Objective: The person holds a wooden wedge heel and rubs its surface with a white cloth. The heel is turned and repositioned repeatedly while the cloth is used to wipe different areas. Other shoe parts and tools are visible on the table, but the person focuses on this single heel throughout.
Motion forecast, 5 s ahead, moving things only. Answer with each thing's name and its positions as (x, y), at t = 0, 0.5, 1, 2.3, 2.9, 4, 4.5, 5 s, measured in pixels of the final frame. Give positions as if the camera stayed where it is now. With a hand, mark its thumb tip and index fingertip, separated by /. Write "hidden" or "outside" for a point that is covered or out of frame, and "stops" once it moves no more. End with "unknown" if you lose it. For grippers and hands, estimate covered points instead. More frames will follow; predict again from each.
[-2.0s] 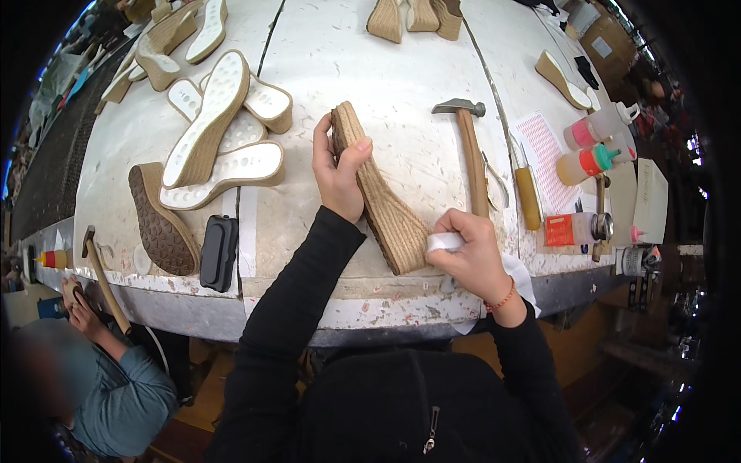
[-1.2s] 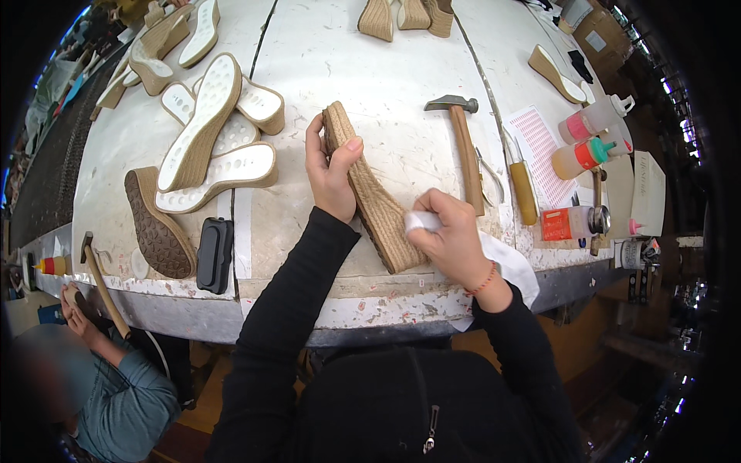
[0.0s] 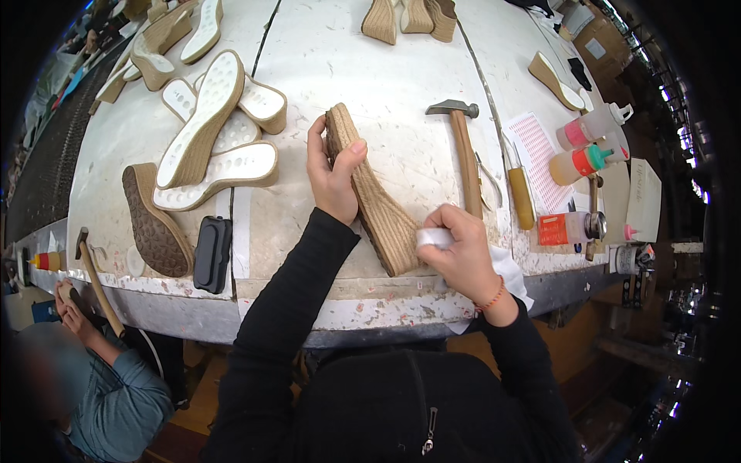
white cloth: (437, 237) (432, 231) (438, 241) (427, 242) (450, 222) (573, 302) (575, 283) (586, 282)
left hand: (359, 143)/(336, 120) (361, 143)/(336, 117) (361, 145)/(337, 120) (360, 143)/(338, 119) (353, 141)/(333, 117) (341, 140)/(320, 117) (341, 134)/(329, 112) (345, 132)/(336, 111)
right hand: (428, 242)/(437, 235) (422, 238)/(430, 230) (427, 245)/(436, 238) (426, 234)/(428, 227) (437, 222)/(440, 218) (614, 262)/(609, 252) (600, 221)/(604, 210) (625, 233)/(630, 222)

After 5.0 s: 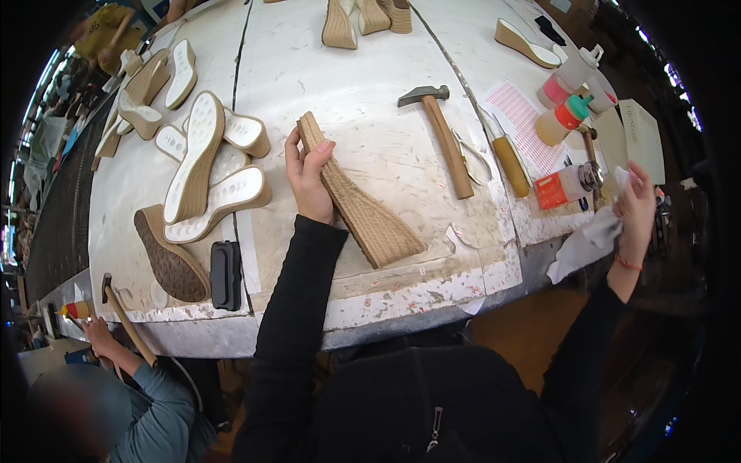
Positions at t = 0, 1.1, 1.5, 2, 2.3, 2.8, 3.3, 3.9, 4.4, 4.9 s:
white cloth: (595, 235) (395, 213) (408, 214) (397, 211) (396, 211) (390, 205) (398, 209) (399, 209) (402, 213) (389, 200)
left hand: (317, 143)/(307, 126) (331, 149)/(311, 132) (333, 146)/(311, 131) (332, 148)/(311, 133) (326, 148)/(308, 130) (334, 147)/(311, 131) (334, 147)/(311, 131) (333, 145)/(311, 130) (335, 145)/(313, 131) (329, 145)/(308, 131)
right hand: (622, 175)/(626, 162) (381, 213)/(396, 207) (389, 213)/(403, 208) (388, 215)/(398, 209) (386, 214)/(400, 211) (383, 212)/(396, 208) (387, 212)/(401, 207) (388, 212)/(401, 208) (390, 212)/(402, 208) (387, 197)/(394, 194)

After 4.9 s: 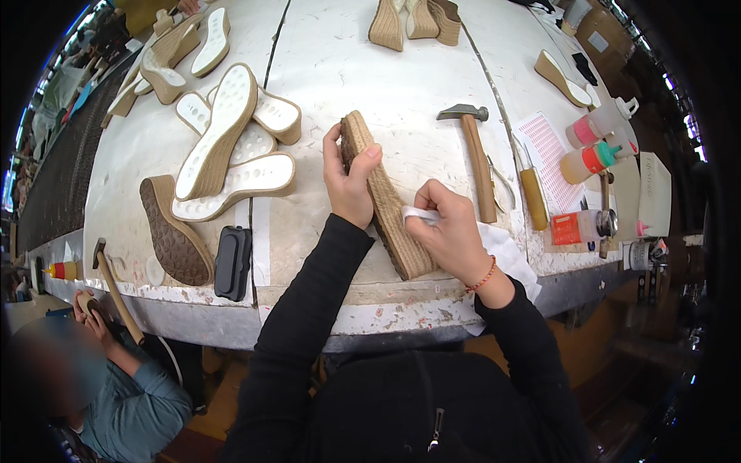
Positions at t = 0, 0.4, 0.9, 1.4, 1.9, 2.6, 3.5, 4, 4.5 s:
white cloth: (421, 214) (512, 244) (572, 307) (582, 275) (593, 273) (442, 236) (436, 235) stops
left hand: (373, 147)/(349, 126) (373, 149)/(352, 127) (362, 150)/(347, 128) (364, 149)/(347, 126) (381, 151)/(360, 130) (388, 158)/(362, 128) stops
right hand: (420, 211)/(428, 210) (545, 220)/(529, 217) (619, 261)/(615, 257) (607, 217)/(614, 206) (623, 223)/(629, 212) (428, 237)/(434, 230) (426, 239)/(438, 233) (424, 236)/(436, 231) (425, 232)/(436, 230)

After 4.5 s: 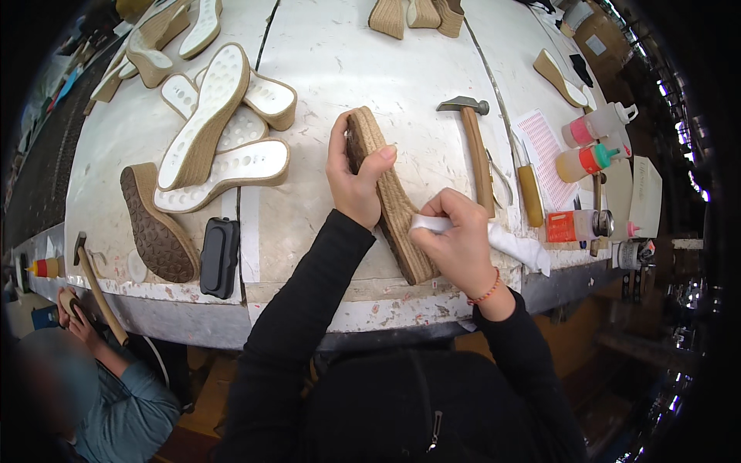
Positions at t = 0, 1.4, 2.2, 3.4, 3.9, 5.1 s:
white cloth: (433, 223) (458, 215) (449, 233) (448, 231) (444, 229) (442, 228)
right hand: (424, 226)/(436, 224) (445, 214)/(452, 212) (433, 234)/(441, 228) stops

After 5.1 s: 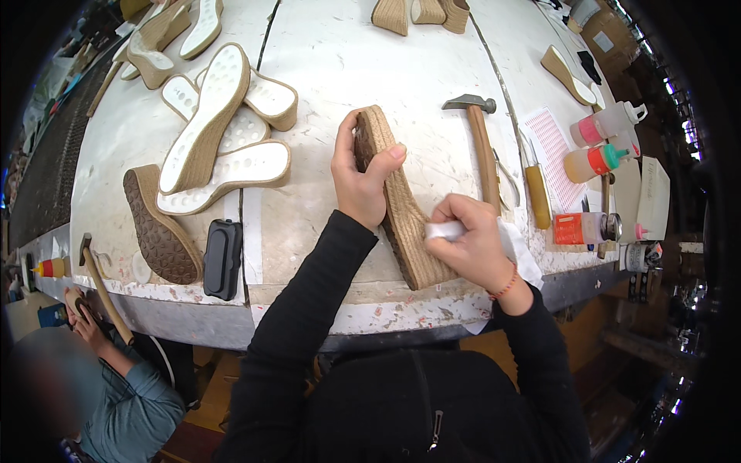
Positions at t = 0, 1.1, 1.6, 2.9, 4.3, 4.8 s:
left hand: (399, 147)/(368, 115) (399, 146)/(368, 115) (392, 145)/(364, 115) (399, 152)/(367, 112) (414, 158)/(379, 114) (410, 156)/(375, 114)

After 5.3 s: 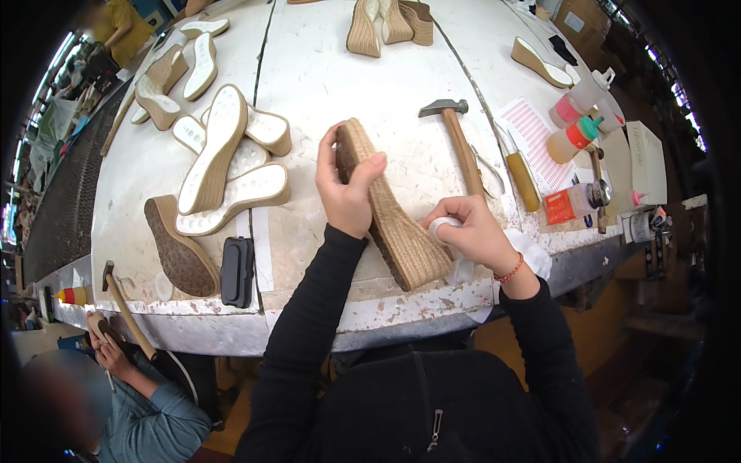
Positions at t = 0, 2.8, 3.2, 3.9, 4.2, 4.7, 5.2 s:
tan wedge sole with brown tread: (389, 215) (404, 233) (402, 226) (400, 225) (399, 226) (399, 227) (405, 229)
white cloth: (446, 226) (604, 238) (512, 243) (504, 237) (503, 232) (502, 239) (511, 248)
left hand: (374, 155)/(344, 128) (392, 158)/(374, 141) (402, 167)/(381, 143) (406, 169)/(384, 145) stops
right hand: (434, 226)/(431, 227) (627, 202)/(639, 185) (422, 231)/(428, 225) (422, 232)/(431, 223) (422, 232)/(431, 224) (421, 233)/(429, 226) (427, 240)/(435, 234)

